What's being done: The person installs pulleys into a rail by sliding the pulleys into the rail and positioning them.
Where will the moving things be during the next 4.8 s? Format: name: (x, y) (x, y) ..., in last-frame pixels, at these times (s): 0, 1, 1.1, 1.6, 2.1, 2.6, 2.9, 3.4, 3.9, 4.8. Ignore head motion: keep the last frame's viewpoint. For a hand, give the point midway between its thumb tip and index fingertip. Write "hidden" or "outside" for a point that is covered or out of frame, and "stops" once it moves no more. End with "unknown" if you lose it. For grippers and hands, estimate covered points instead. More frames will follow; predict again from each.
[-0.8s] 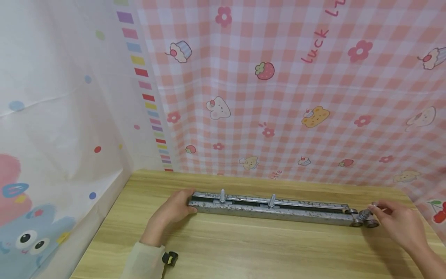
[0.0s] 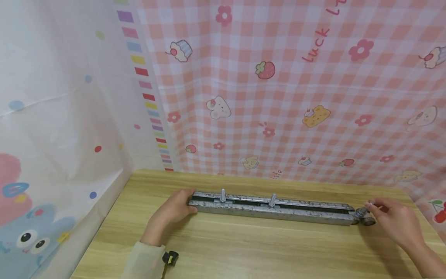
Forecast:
metal pulley with upright bolt: (362, 215) (355, 213) (354, 213) (349, 211) (345, 209) (338, 208) (335, 208) (329, 208) (324, 207) (320, 206)
right hand: (360, 200) (351, 201) (350, 201) (344, 200) (339, 200) (333, 199) (330, 199) (323, 199) (319, 198) (315, 197)

